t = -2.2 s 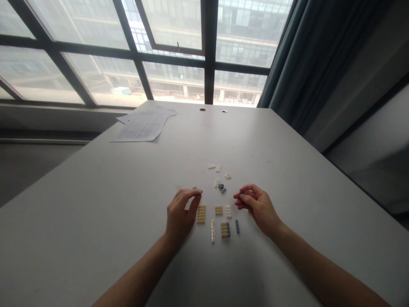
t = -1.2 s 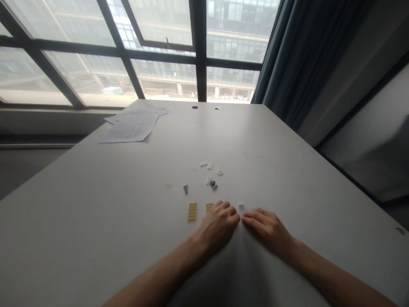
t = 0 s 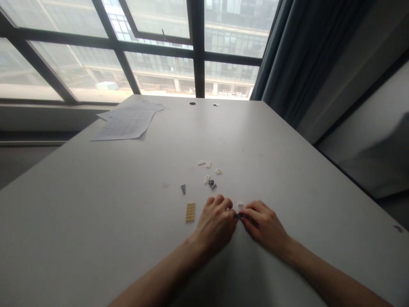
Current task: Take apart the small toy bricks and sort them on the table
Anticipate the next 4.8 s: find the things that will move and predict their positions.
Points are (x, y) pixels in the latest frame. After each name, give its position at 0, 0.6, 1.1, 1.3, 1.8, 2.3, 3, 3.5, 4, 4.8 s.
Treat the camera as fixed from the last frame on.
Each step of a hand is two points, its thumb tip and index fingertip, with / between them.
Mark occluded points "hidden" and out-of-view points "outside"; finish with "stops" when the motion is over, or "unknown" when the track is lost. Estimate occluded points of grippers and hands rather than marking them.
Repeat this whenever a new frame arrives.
gray wedge plate: (183, 188) (183, 188) (183, 188) (183, 188) (183, 188) (184, 188) (184, 188) (183, 187) (195, 193) (196, 194)
left hand: (236, 218)/(235, 220) (236, 217)/(235, 215) (181, 189)/(180, 181) (184, 192)/(182, 184) (185, 191)/(185, 184) (184, 192)/(186, 185) (184, 193)/(186, 186) (183, 192)/(188, 184) (193, 198)/(196, 190) (194, 197)/(194, 196)
right hand: (245, 217)/(239, 215) (245, 218)/(239, 213) (246, 216)/(241, 212) (247, 213)/(241, 209) (230, 190)/(228, 185) (215, 187)/(215, 186) (206, 181)/(207, 176) (202, 183)/(201, 176) (199, 196)/(199, 199) (200, 198)/(201, 192)

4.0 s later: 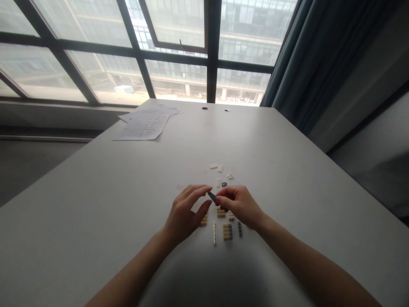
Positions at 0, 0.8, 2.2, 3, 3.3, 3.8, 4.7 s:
gray wedge plate: (212, 196) (214, 197) (214, 195) (209, 206) (211, 203) (217, 201) (196, 185)
left hand: (208, 201)/(212, 193) (209, 200)/(209, 199) (210, 201)/(210, 200) (206, 195)/(205, 204) (208, 196)/(211, 198) (215, 208)/(214, 197) (201, 188)/(194, 184)
right hand: (215, 200)/(214, 202) (216, 201)/(216, 196) (218, 194)/(217, 197) (211, 208)/(209, 214) (213, 202)/(213, 209) (217, 192)/(218, 203) (218, 184)/(217, 177)

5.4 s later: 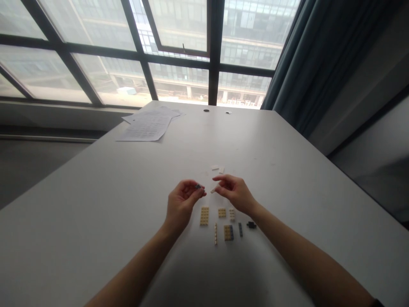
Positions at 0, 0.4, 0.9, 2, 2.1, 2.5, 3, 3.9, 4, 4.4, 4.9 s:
gray wedge plate: (199, 187) (204, 190) (213, 197) (230, 210) (232, 209) (248, 199) (243, 205) (243, 205) (243, 205) (244, 204) (246, 203)
white wedge plate: (214, 189) (219, 186) (214, 194) (232, 206) (235, 205) (249, 195) (243, 200) stops
small white square brick: hidden hidden hidden hidden hidden (254, 212) (254, 212) (243, 190) stops
left hand: (204, 189)/(197, 186) (209, 194)/(204, 187) (212, 196)/(207, 192) (228, 210)/(228, 207) (229, 209)/(229, 207) (221, 202)/(221, 201) (227, 198)/(227, 197) (246, 217)/(246, 209) (248, 218)/(247, 210) (229, 199)/(236, 196) (224, 193)/(228, 192)
right hand: (215, 189)/(213, 183) (218, 192)/(222, 189) (213, 199)/(217, 196) (232, 209)/(230, 204) (235, 207)/(233, 201) (252, 197)/(248, 196) (246, 200)/(244, 197) (246, 193)/(244, 191) (249, 199)/(246, 196) (243, 206)/(244, 201) (239, 206)/(238, 201)

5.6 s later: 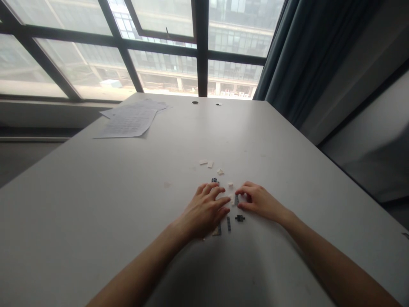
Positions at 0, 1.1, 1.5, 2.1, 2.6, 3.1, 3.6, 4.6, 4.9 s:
long white tile: (203, 162) (203, 162) (203, 162) (203, 162) (203, 162) (203, 162) (203, 162) (197, 176) (197, 177)
left hand: (229, 209)/(233, 201) (230, 212)/(233, 201) (216, 188)/(217, 184) (213, 183)/(214, 182) (212, 184)/(213, 182) (212, 183)/(213, 182) (192, 172)/(192, 169) (193, 182)/(199, 173) (192, 183)/(198, 176)
right hand: (240, 205)/(235, 197) (238, 203)/(232, 195) (236, 202)/(232, 193) (237, 204)/(232, 196) (236, 205)/(232, 195) (234, 205)/(232, 195) (233, 204)/(232, 196) (234, 195)/(233, 190) (230, 172)/(228, 173)

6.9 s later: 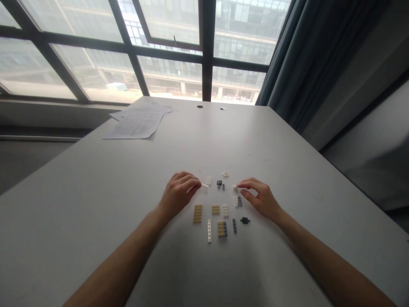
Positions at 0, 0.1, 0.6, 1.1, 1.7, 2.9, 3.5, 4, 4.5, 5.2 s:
long white tile: (205, 185) (210, 188) (221, 191) (221, 194) (207, 177) (219, 163) (203, 189) (202, 191) (205, 192) hidden
left hand: (200, 186)/(201, 188) (205, 188)/(206, 189) (219, 194)/(221, 194) (218, 193)/(220, 197) (203, 180)/(202, 179) (199, 192)/(200, 185) (199, 193)/(200, 186) (200, 195)/(201, 188) (201, 196)/(202, 185) (213, 183)/(223, 181)
right hand: (241, 191)/(237, 188) (235, 195)/(231, 189) (223, 194)/(224, 191) (224, 203)/(224, 195) (228, 190)/(228, 189) (220, 163)/(210, 167) (208, 192)/(206, 186) (205, 195)/(206, 189) (211, 187)/(209, 175) (243, 185)/(240, 180)

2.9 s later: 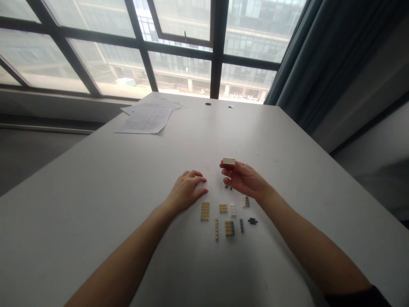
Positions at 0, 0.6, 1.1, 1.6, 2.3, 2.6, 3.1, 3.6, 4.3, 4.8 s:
long white tile: (229, 161) (211, 187) (210, 188) (212, 190) hidden hidden hidden hidden hidden hidden
small dark gray square brick: (227, 181) (227, 181) (227, 181) (227, 181) (227, 181) (228, 180) (234, 182) (238, 188) (241, 188) (243, 189)
left hand: (206, 189)/(207, 182) (207, 190)/(207, 183) (208, 192)/(208, 185) (209, 193)/(209, 183) (220, 181)/(231, 179) (225, 179)/(232, 180) (230, 184)/(236, 182) (235, 191)/(237, 187) (237, 188)/(239, 189) (239, 191)/(243, 188)
right hand: (230, 161)/(219, 164) (216, 190)/(214, 184) (212, 192)/(213, 186) (218, 185)/(217, 173) (251, 185)/(248, 179) (253, 184)/(250, 178) (238, 190)/(237, 180) (240, 190)/(238, 183) (241, 192)/(242, 189) (243, 184)/(242, 190)

